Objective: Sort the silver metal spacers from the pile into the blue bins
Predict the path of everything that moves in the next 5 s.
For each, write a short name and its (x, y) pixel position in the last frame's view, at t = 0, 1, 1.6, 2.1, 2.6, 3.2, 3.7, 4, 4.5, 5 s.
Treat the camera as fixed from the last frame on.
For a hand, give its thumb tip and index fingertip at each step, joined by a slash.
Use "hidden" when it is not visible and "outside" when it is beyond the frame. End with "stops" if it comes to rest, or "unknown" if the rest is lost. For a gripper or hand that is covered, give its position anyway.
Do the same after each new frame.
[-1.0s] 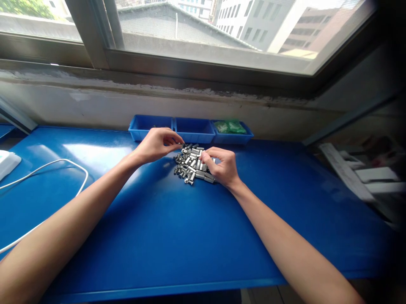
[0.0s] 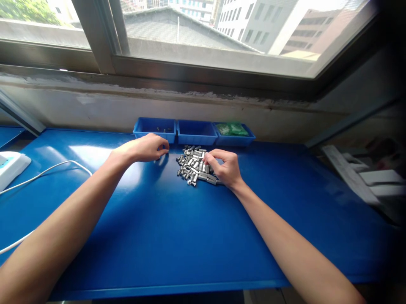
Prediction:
small metal screw: (167, 150) (169, 127) hidden hidden hidden hidden hidden hidden hidden hidden
small metal screw: hidden hidden hidden hidden (179, 162) (180, 164) (175, 128) hidden hidden hidden
left hand: (167, 151)/(167, 154) (171, 130)/(171, 126) (174, 162)/(180, 161) (173, 167)/(177, 164) (174, 164)/(178, 164) (175, 165)/(177, 166) (177, 132)/(176, 130) (179, 136)/(181, 133) (177, 160)/(180, 162) (178, 159)/(182, 158)
right hand: (206, 155)/(206, 166) (206, 154)/(206, 165) (216, 155)/(207, 150) (219, 155)/(214, 151) (215, 150)/(211, 149) (214, 151)/(209, 151) stops

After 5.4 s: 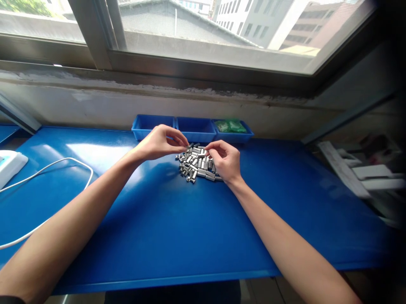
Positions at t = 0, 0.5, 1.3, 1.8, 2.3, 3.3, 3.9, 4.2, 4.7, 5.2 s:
small metal screw: hidden hidden (178, 155) (165, 124) hidden hidden hidden hidden hidden hidden
small metal screw: hidden hidden hidden hidden hidden hidden hidden hidden (181, 149) (164, 121)
left hand: (188, 151)/(187, 147) (178, 138)/(176, 136) (177, 156)/(181, 155) (168, 126)/(166, 124) (182, 156)/(187, 153) (183, 151)/(187, 150) (178, 138)/(180, 136) (178, 159)/(187, 158) (180, 153)/(185, 151) (169, 124)/(166, 118)

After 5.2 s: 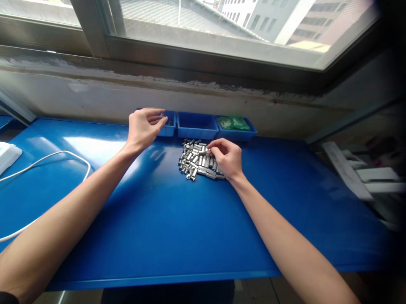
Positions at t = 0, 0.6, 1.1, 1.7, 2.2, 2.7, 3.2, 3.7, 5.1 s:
left hand: (170, 119)/(167, 113) (183, 154)/(190, 152) (181, 151)/(186, 149) (179, 150)/(181, 151) (184, 145)/(187, 143) (173, 121)/(171, 117) (181, 152)/(186, 152) (181, 147)/(187, 143) (179, 150)/(183, 150)

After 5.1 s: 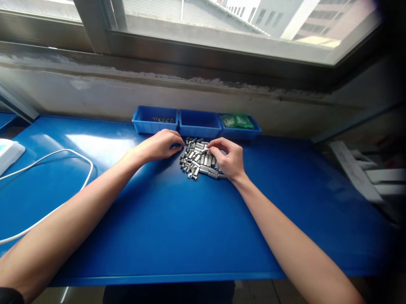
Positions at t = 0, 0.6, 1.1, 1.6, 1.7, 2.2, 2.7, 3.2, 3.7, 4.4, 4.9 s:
small metal screw: hidden hidden (186, 143) (175, 122) (170, 118) hidden hidden hidden hidden hidden hidden
small metal screw: hidden hidden hidden hidden hidden hidden (184, 146) (174, 119) hidden hidden hidden
left hand: (181, 148)/(185, 148) (183, 148)/(189, 147) (185, 145)/(190, 143) (178, 124)/(174, 121) (173, 121)/(169, 115) (184, 147)/(191, 143) (183, 148)/(185, 148) (177, 122)/(172, 119) (183, 126)/(181, 125) (184, 146)/(187, 145) (186, 141)/(190, 137)

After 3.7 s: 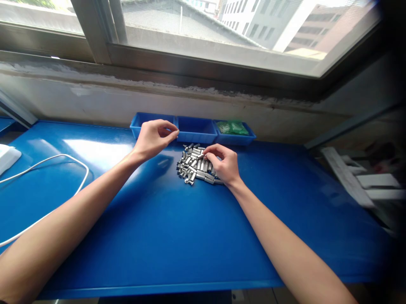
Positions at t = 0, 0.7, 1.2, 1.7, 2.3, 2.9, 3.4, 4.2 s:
small metal screw: hidden (182, 150) (182, 143) (162, 118) hidden hidden hidden hidden
small metal screw: hidden hidden hidden hidden hidden (184, 142) (177, 127) hidden
left hand: (180, 132)/(178, 131) (180, 151)/(184, 150) (183, 147)/(186, 143) (165, 119)/(163, 116) (181, 152)/(187, 149) (187, 144)/(185, 144) (181, 128)/(177, 128) (182, 155)/(190, 153)

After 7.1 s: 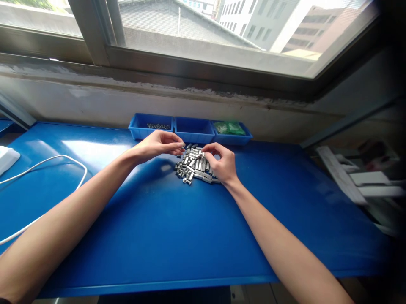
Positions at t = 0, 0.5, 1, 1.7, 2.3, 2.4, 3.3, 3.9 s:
silver metal spacer: hidden hidden (199, 156) (202, 143) (197, 130) stops
small metal screw: (183, 146) (162, 122) hidden hidden hidden hidden hidden hidden
small metal screw: hidden hidden hidden hidden hidden hidden (184, 153) (170, 125)
left hand: (187, 146)/(185, 148) (164, 117)/(161, 119) (183, 149)/(184, 148) (182, 156)/(185, 155) (181, 154)/(185, 150) (181, 154)/(186, 150) (185, 156)/(184, 153) (172, 128)/(170, 123)
right hand: (207, 154)/(203, 153) (206, 155)/(201, 151) (198, 155)/(197, 151) (206, 144)/(208, 141) (206, 135)/(202, 133) (205, 142)/(202, 142) (202, 154)/(198, 154) (201, 155)/(197, 156)

